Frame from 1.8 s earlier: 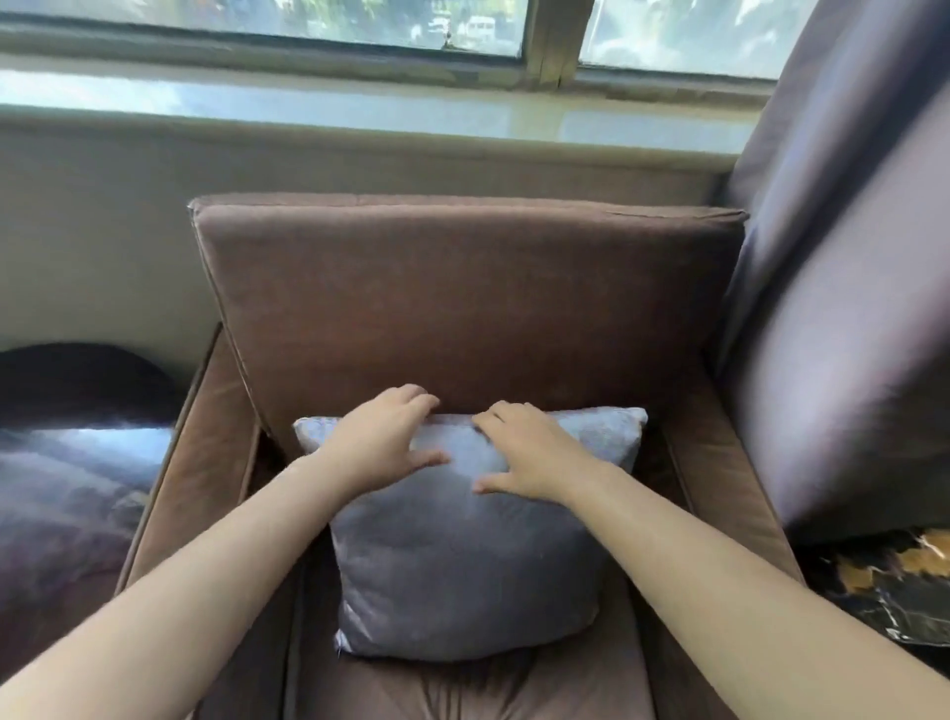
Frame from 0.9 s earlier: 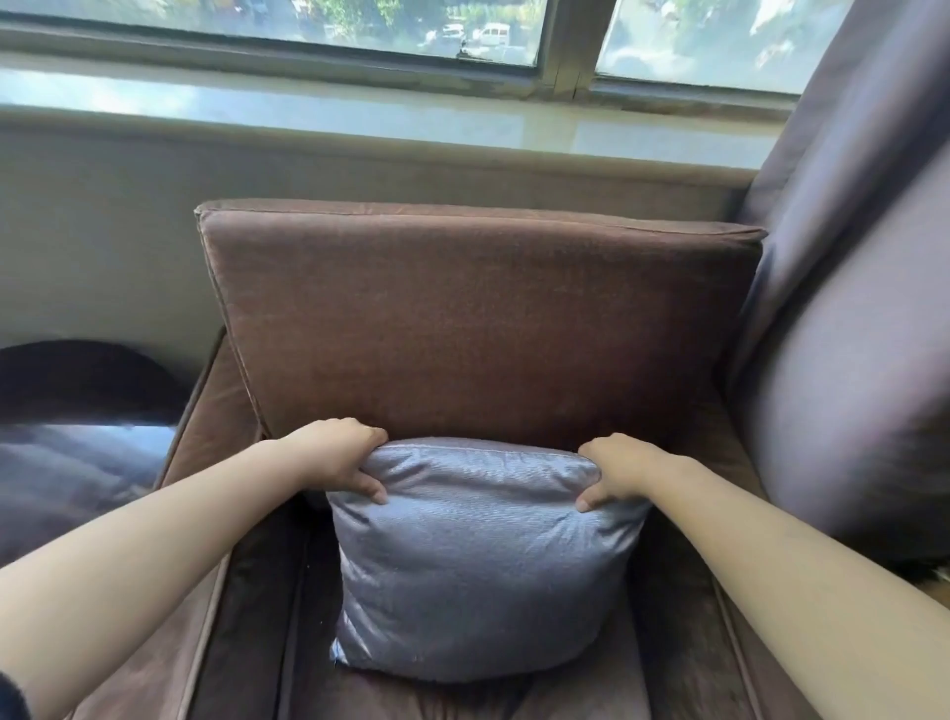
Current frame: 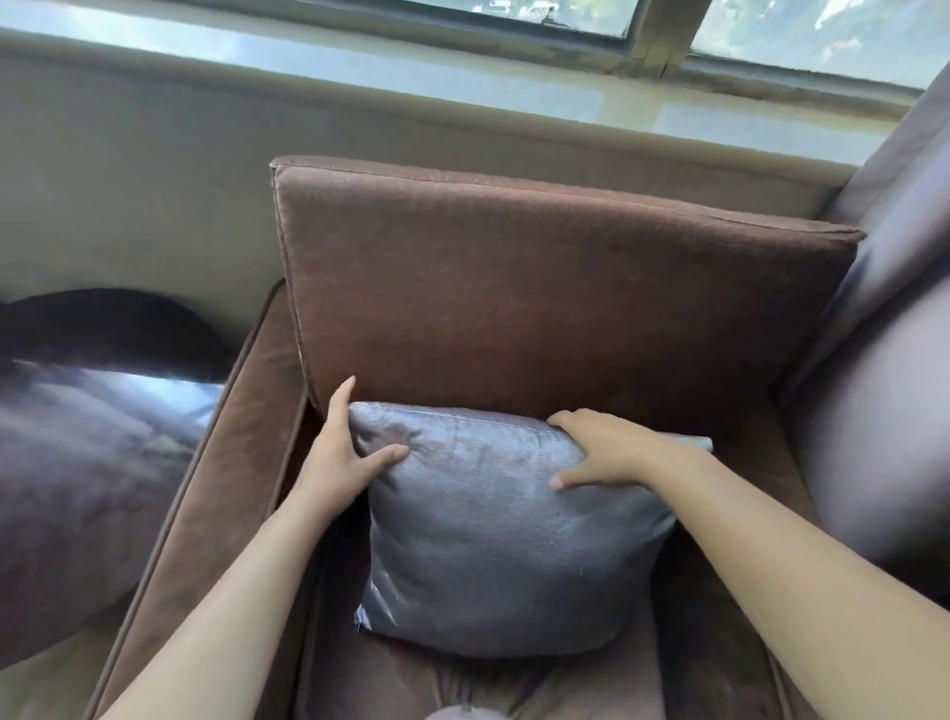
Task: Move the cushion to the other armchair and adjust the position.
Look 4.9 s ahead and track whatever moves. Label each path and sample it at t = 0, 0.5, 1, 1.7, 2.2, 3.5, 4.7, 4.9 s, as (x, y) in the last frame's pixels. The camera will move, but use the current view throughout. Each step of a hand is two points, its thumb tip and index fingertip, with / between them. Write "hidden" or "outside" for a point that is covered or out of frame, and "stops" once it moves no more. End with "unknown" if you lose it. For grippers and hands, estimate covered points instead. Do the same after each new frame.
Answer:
silver-gray square cushion: (508, 531) (502, 523) (509, 516) (501, 519) (506, 523) (542, 528) (524, 528) (539, 534)
left hand: (406, 452)/(357, 381) (424, 516)/(384, 474) (422, 585)/(385, 547) (415, 611)/(384, 575) (424, 539)/(379, 460) (656, 484)/(632, 443) (663, 453)/(643, 446) (653, 465)/(630, 441)
right hand: (550, 484)/(549, 423) (401, 455)/(422, 428) (411, 449)/(434, 426) (404, 451)/(425, 425) (476, 468)/(496, 414) (654, 464)/(651, 453) (608, 594)/(633, 571) (678, 516)/(695, 495)

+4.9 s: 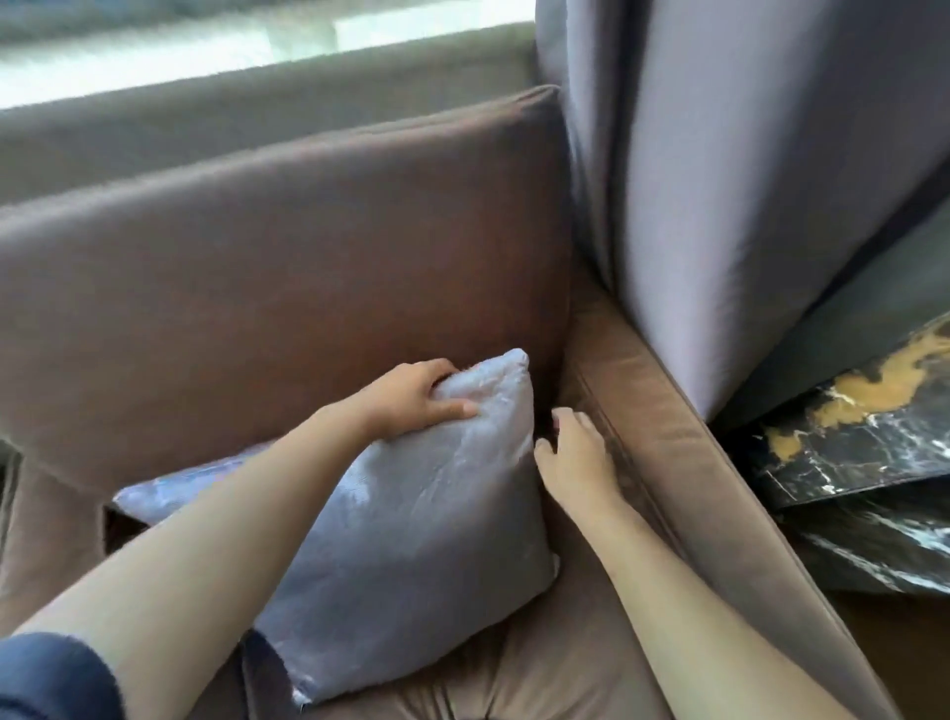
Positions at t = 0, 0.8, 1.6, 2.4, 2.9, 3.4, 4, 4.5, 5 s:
silver-gray square cushion: (393, 531) (370, 551) (363, 544) (341, 542) (374, 529) (371, 519) (371, 530) (330, 546) (361, 544)
left hand: (480, 408)/(462, 392) (225, 513)/(175, 508) (130, 492)/(149, 490) (172, 539)/(212, 536) (291, 659)/(298, 654) (311, 714)/(311, 709) outside (280, 668)/(250, 648) (253, 472)/(189, 411)
right hand: (539, 441)/(552, 412) (433, 429)/(459, 402) (523, 358)/(524, 379) (261, 442)/(266, 413) (157, 500)/(184, 490) (171, 486)/(191, 478) (173, 481)/(207, 474) (216, 516)/(240, 457) (421, 430)/(450, 377)

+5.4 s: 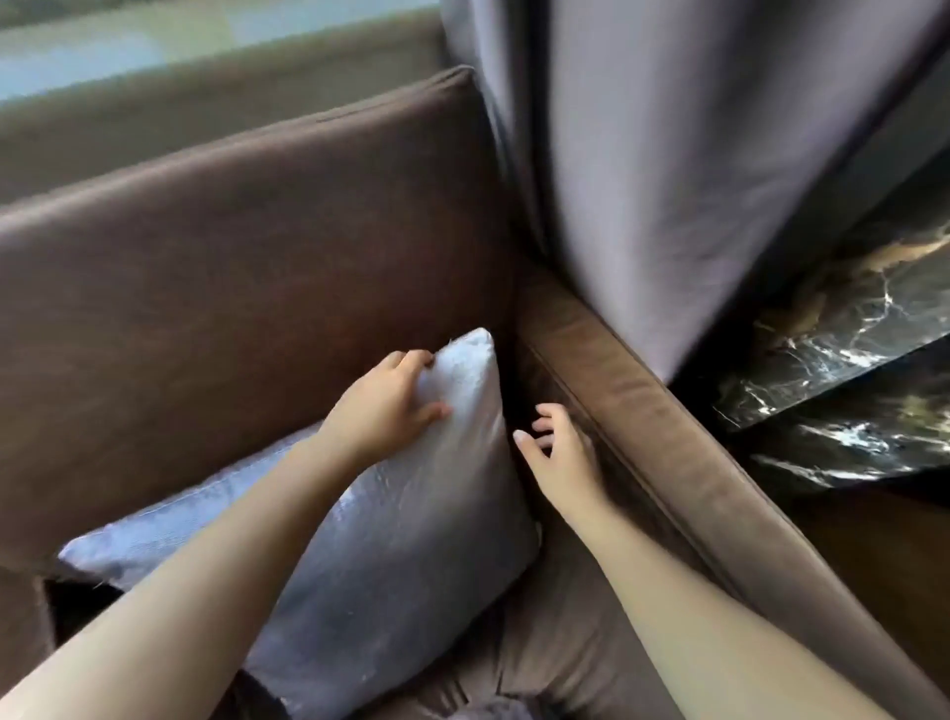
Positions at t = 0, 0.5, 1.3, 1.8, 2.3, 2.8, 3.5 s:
silver-gray square cushion: (364, 534) (352, 513) (357, 499) (361, 502) (394, 514) (362, 553) (354, 546)
left hand: (448, 403)/(430, 355) (468, 348)/(457, 361) (458, 333)/(458, 342) (467, 331)/(456, 344) (477, 341)/(457, 348) (305, 516)/(265, 457) (243, 532)/(185, 511)
right hand: (516, 435)/(533, 414) (551, 531)/(543, 524) (548, 521)/(546, 518) (552, 550)/(552, 549) (576, 530)/(567, 526) (335, 479)/(323, 420) (358, 450)/(378, 393)

